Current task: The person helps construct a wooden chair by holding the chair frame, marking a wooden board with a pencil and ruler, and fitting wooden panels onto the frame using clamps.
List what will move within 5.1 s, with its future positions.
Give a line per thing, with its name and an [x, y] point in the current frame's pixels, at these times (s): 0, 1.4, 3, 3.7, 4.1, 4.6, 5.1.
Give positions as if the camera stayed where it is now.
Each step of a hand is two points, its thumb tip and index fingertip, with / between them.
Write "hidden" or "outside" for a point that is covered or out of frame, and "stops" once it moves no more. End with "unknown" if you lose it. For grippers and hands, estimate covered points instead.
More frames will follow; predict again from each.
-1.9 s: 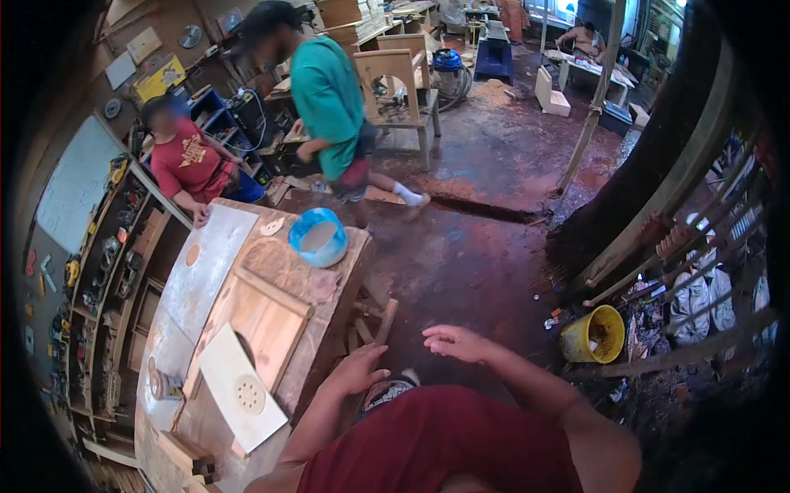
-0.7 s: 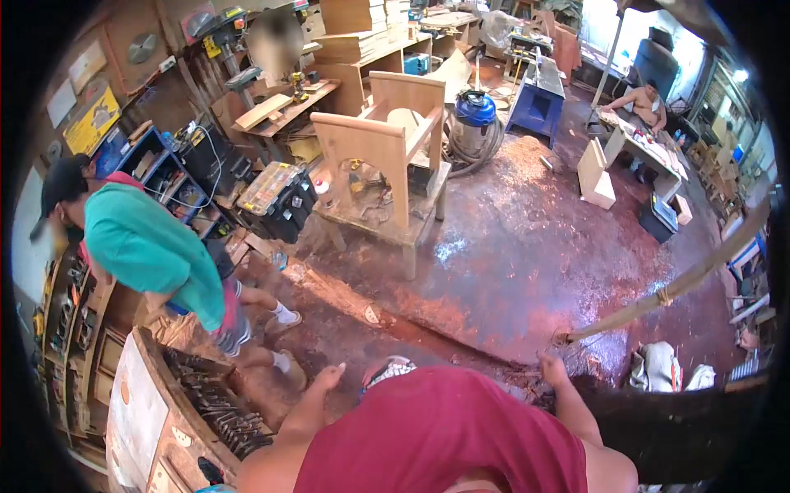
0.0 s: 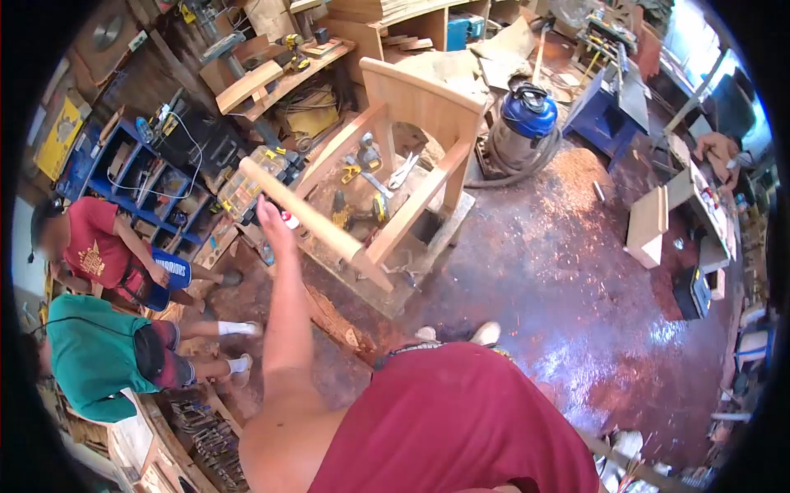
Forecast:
left hand: [266, 202]/[264, 192] [357, 200]/[324, 200] [452, 85]/[440, 96] [470, 76]/[454, 71] [462, 86]/[449, 91] [460, 85]/[461, 93] [458, 85]/[454, 92]
right hand: [541, 420]/[539, 414] [472, 117]/[470, 120] [469, 137]/[466, 142] [511, 118]/[509, 118] [487, 112]/[487, 112] [472, 100]/[472, 105] [482, 98]/[477, 103]

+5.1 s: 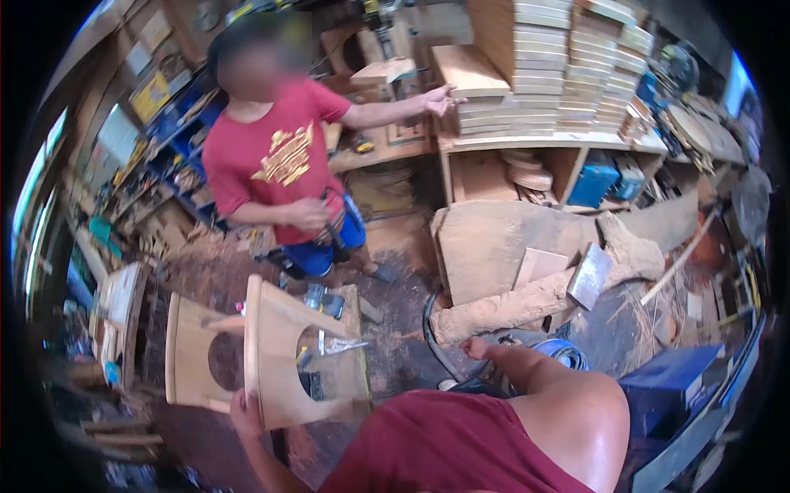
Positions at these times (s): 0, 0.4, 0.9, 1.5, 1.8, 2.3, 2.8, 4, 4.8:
left hand: [251, 390]/[250, 390] [238, 401]/[235, 394] [321, 457]/[317, 451] [299, 451]/[302, 449] [322, 460]/[318, 455] [332, 463]/[330, 460] [345, 478]/[346, 479] [251, 442]/[264, 435] outside
right hand: [464, 348]/[457, 346] [455, 355]/[456, 361] [436, 374]/[435, 375] [396, 405]/[398, 408] [398, 408]/[403, 410] [420, 373]/[422, 375] [400, 371]/[403, 371] [380, 393]/[376, 395] [224, 438]/[224, 431]

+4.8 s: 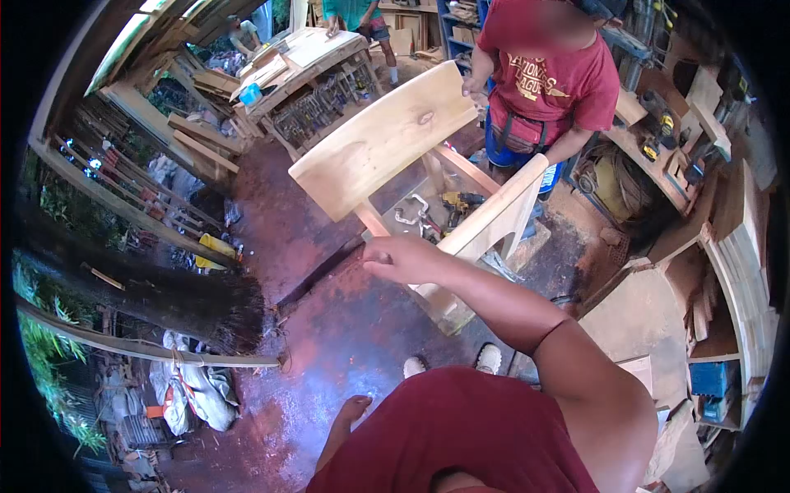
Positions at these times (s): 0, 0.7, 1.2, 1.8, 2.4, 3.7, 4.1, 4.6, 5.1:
wide light wooden board with a knot: [385, 139] [385, 139] [385, 139] [385, 139] [397, 199] [390, 188] [361, 148] [360, 147] [404, 200]
left hand: [371, 396]/[368, 396] [341, 360]/[341, 361] [349, 355]/[349, 354] [370, 337]/[369, 333] [348, 268]/[335, 239] [342, 247]/[339, 227] [301, 199]/[297, 189] [308, 205]/[305, 193] [333, 237]/[331, 219]
right hand: [371, 266]/[374, 257] [369, 253]/[379, 245] [371, 250]/[384, 247] [367, 257]/[379, 256] [368, 253]/[377, 250] [372, 240]/[383, 239] [372, 239]/[383, 239] [372, 235]/[381, 238] [379, 237]/[386, 242]

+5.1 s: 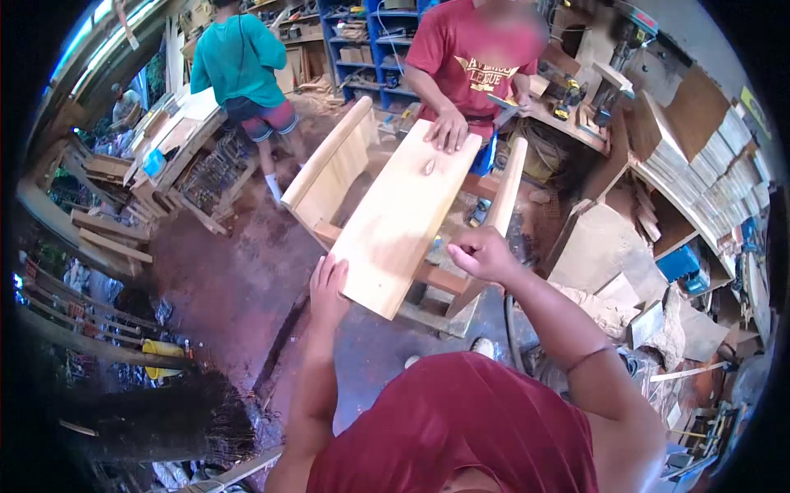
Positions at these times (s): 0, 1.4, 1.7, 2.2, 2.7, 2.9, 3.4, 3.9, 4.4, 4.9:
left hand: [349, 280]/[344, 258] [347, 295]/[345, 267] [379, 337]/[359, 316] [426, 432]/[411, 426] [414, 393]/[397, 386] [414, 403]/[397, 399] [413, 408]/[397, 404] [418, 406]/[400, 401] stops
right hand: [455, 245]/[461, 248] [450, 254]/[452, 252] [462, 264]/[462, 262] [469, 276]/[473, 271] [466, 277]/[469, 272] [466, 279]/[466, 273] [465, 284]/[461, 277] [465, 280]/[466, 273] stops

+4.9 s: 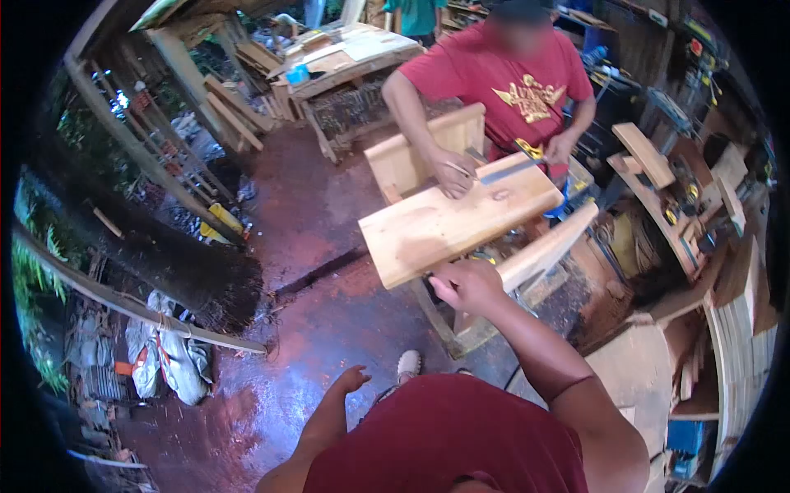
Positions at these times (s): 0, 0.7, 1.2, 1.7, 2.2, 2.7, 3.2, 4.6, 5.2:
left hand: [370, 375]/[364, 364] [369, 374]/[362, 362] [367, 376]/[361, 365] [366, 377]/[360, 368] [371, 377]/[365, 368] [360, 282]/[349, 266] [409, 220]/[398, 195] [287, 181]/[285, 179] [227, 158]/[218, 154]
right hand: [436, 279]/[443, 276] [438, 281]/[447, 280] [438, 280]/[446, 279] [428, 282]/[436, 279] [425, 280]/[438, 283] [429, 280]/[436, 279] [432, 267]/[439, 262] [459, 253]/[464, 255] [448, 255]/[454, 260]

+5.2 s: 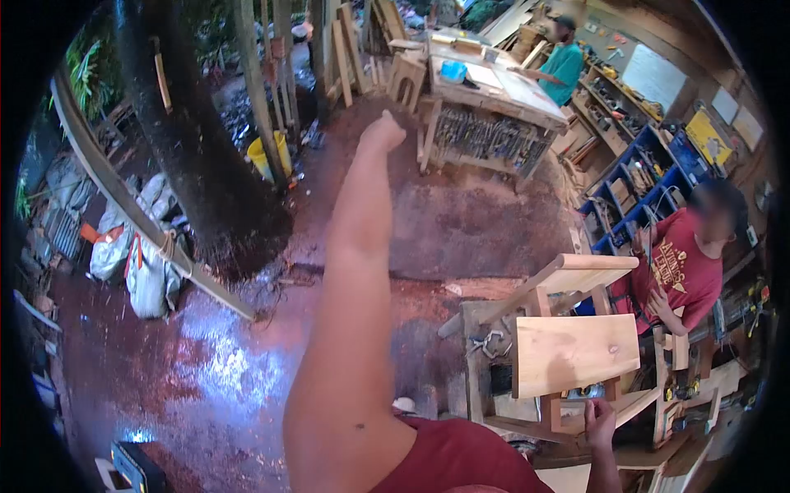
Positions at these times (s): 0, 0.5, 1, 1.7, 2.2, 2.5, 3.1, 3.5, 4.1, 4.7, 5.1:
left hand: [400, 128]/[383, 110] [394, 131]/[383, 108] [420, 338]/[420, 319] [391, 262]/[386, 241] [423, 164]/[414, 144] [431, 328]/[429, 322] [394, 391]/[397, 384] [405, 391]/[409, 383] [409, 390]/[411, 378] [407, 392]/[406, 383] [401, 394]/[401, 385]

